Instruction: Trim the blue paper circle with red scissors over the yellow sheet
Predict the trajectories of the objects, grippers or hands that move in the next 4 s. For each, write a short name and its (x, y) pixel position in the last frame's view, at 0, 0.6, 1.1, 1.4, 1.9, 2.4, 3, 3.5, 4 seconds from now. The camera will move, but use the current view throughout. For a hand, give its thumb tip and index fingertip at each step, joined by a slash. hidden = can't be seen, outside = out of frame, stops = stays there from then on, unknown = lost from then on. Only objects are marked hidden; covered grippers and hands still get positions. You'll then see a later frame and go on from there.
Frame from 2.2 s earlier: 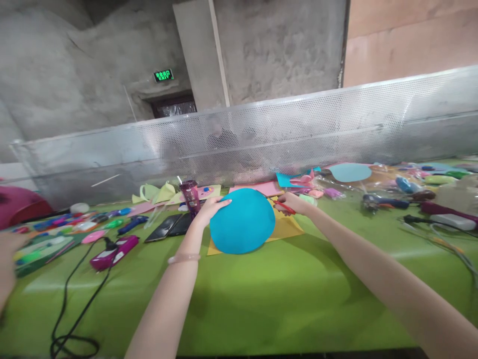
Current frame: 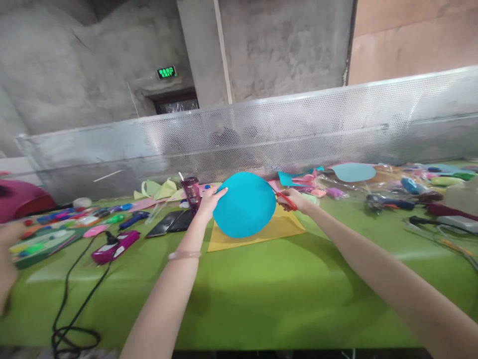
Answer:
blue paper circle: (244, 205) (245, 205) (245, 205) (244, 206) (243, 206) (241, 200) (240, 192) (244, 182) (245, 227)
red-handled scissors: (284, 198) (284, 198) (285, 198) (284, 198) (284, 198) (283, 199) (281, 189) (278, 189) hidden
left hand: (228, 188)/(229, 186) (228, 188)/(229, 185) (228, 188)/(229, 185) (228, 188)/(228, 185) (227, 188)/(227, 185) (223, 185)/(223, 184) (219, 185)/(219, 182) (223, 185)/(224, 179) (227, 195)/(231, 197)
right hand: (275, 200)/(279, 204) (275, 201)/(280, 203) (277, 200)/(279, 203) (276, 201)/(278, 204) (276, 200)/(277, 202) (276, 202)/(281, 206) (271, 188)/(275, 197) (270, 184)/(267, 194) unknown

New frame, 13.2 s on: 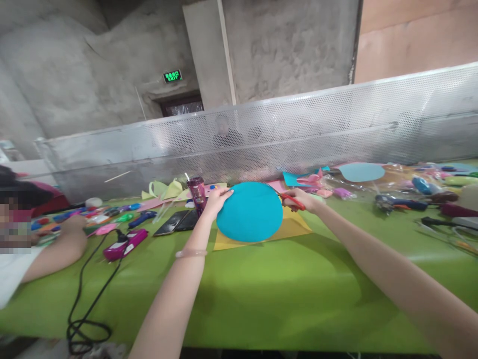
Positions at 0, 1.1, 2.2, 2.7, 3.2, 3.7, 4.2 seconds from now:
blue paper circle: (249, 212) (250, 213) (247, 207) (248, 204) (249, 199) stops
right hand: (284, 203)/(283, 205) (285, 205)/(283, 206) (282, 202)/(285, 203) (273, 203)/(279, 205) (277, 195)/(280, 197) (284, 198)/(287, 199) (284, 199)/(284, 199)

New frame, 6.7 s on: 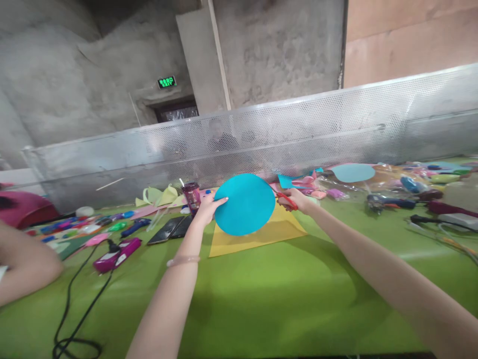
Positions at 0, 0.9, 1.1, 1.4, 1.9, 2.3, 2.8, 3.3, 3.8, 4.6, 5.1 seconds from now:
blue paper circle: (245, 204) (245, 206) (245, 207) (242, 198) (248, 199) (247, 211) (234, 192) (245, 199) (247, 197) stops
red-handled scissors: (284, 198) (284, 199) (285, 199) (283, 195) (280, 193) (283, 200) (281, 212) (285, 195) stops
left hand: (229, 198)/(229, 192) (229, 198)/(228, 193) (229, 199)/(229, 194) (224, 193)/(225, 188) (230, 200)/(232, 196) (230, 204)/(230, 203) (217, 194)/(216, 194) (227, 197)/(229, 194) stops
right hand: (279, 202)/(277, 203) (276, 200)/(277, 202) (277, 199)/(277, 201) (273, 194)/(277, 199) (271, 198)/(277, 201) (273, 203)/(279, 205) (281, 212)/(284, 216) (280, 199)/(285, 201) stops

